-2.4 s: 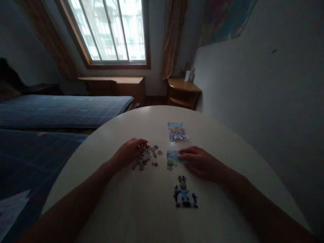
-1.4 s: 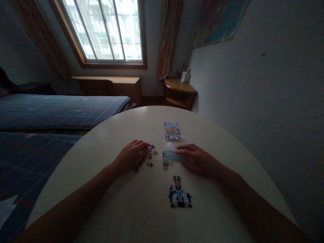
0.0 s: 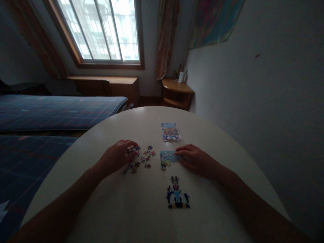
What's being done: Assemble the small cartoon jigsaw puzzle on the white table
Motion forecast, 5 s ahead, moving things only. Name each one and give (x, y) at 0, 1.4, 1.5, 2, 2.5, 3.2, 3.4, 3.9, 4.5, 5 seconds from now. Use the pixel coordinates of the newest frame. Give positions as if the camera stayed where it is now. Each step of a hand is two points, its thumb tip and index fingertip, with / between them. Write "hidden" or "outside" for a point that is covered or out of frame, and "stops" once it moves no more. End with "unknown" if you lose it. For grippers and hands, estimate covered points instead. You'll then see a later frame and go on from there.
small yellowish jigsaw piece: hidden hidden hidden hidden (125, 160) (125, 160) (125, 160) (124, 159) (146, 159) (161, 167)
left hand: (136, 152)/(137, 148) (129, 149)/(128, 149) (129, 149)/(127, 149) (121, 151)/(120, 153) (121, 153)/(120, 154) (125, 162)/(123, 159) (123, 161)/(122, 158) (123, 160)/(123, 159) (145, 161)/(145, 161) (160, 169)/(159, 170)
right hand: (181, 160)/(174, 155) (181, 159)/(174, 156) (181, 159)/(175, 156) (181, 160)/(175, 156) (181, 160)/(175, 155) (181, 159)/(175, 156) (181, 159)/(175, 156) (181, 160)/(175, 155) (177, 160)/(172, 155) (166, 174)/(162, 167)

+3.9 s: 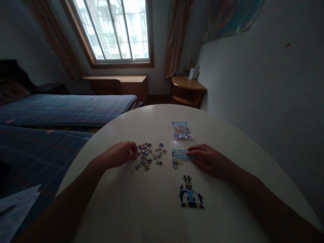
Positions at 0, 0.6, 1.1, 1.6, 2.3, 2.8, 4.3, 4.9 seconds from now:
small yellowish jigsaw piece: (136, 155) (158, 157) (173, 166) (175, 167) (177, 167) (177, 167) (175, 171) (175, 170)
left hand: (135, 157)/(135, 155) (157, 158)/(156, 159) (172, 168)/(170, 168) (172, 169)/(172, 170) (171, 166)/(174, 168) (173, 168)/(175, 171) (173, 171)/(174, 176) (176, 173)/(175, 171)
right hand: (193, 159)/(187, 155) (189, 159)/(184, 154) (178, 172)/(174, 166) (181, 170)/(177, 167) (180, 169)/(178, 165) (181, 173)/(177, 169) (178, 177)/(176, 174) (178, 179)/(176, 172)

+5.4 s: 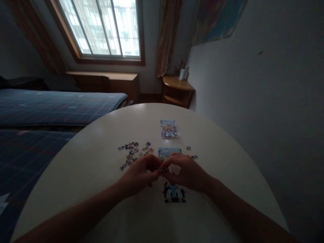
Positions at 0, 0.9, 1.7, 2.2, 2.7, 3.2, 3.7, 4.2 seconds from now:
small yellowish jigsaw piece: (160, 169) (175, 161) stops
left hand: (165, 173)/(161, 170) (164, 189)/(173, 171) (169, 198)/(179, 171) (165, 189)/(174, 172) (165, 189)/(174, 172) (164, 187)/(174, 172) (164, 186)/(173, 172) (148, 158)/(150, 158)
right hand: (163, 175)/(161, 171) (178, 164)/(177, 160) (184, 167)/(182, 161) (183, 165)/(181, 162) (183, 165)/(181, 163) (180, 165)/(178, 161) (179, 165)/(178, 163) (183, 159)/(182, 158)

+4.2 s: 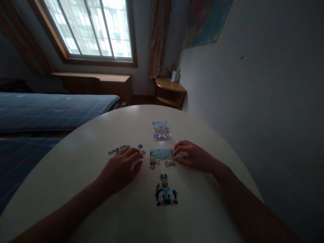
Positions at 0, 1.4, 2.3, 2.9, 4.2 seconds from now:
small multicolored jigsaw piece: hidden (124, 170) (124, 170) (129, 175) (162, 168)
left hand: (140, 161)/(142, 160) (131, 160)/(133, 160) (123, 172)/(122, 168) (126, 178)/(128, 173) (154, 184)/(161, 179)
right hand: (175, 159)/(174, 158) (183, 147)/(181, 149) (183, 148)/(180, 148) (182, 148)/(180, 149) (163, 167)/(161, 167)

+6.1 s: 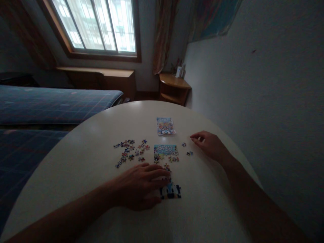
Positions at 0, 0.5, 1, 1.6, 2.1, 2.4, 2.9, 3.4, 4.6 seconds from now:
small orange patterned jigsaw piece: hidden hidden (124, 160) (124, 160) (124, 160) (124, 160) (125, 160) (125, 159) (171, 159)
left hand: (160, 200)/(172, 184) (143, 158)/(144, 158) (113, 138)/(113, 140) (126, 153)/(123, 153) (124, 154)/(125, 156) (125, 155)/(127, 156) (126, 158)/(126, 160) (123, 159)/(123, 159) (167, 194)/(174, 183)
right hand: (193, 139)/(191, 138) (186, 143)/(185, 143) (186, 142)/(185, 143) (186, 142)/(184, 141) (186, 142)/(185, 141) (186, 142)/(185, 141) (186, 142)/(185, 141) (186, 143)/(185, 142) (171, 157)/(169, 157)

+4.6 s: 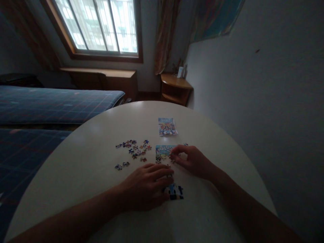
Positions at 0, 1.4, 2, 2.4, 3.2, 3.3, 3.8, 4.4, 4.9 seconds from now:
left hand: (169, 195)/(176, 184) (166, 203)/(175, 186) (167, 202)/(174, 185) (167, 202)/(174, 185) (165, 203)/(173, 186) (165, 202)/(174, 186) (166, 202)/(175, 186) (167, 203)/(175, 186) (165, 200)/(176, 185)
right hand: (172, 157)/(170, 157) (169, 162)/(166, 164) (177, 165)/(175, 161) (177, 166)/(176, 161) (177, 166)/(174, 163) (176, 166)/(174, 162) (176, 166)/(174, 163) (175, 166)/(172, 165) (179, 162)/(174, 159)

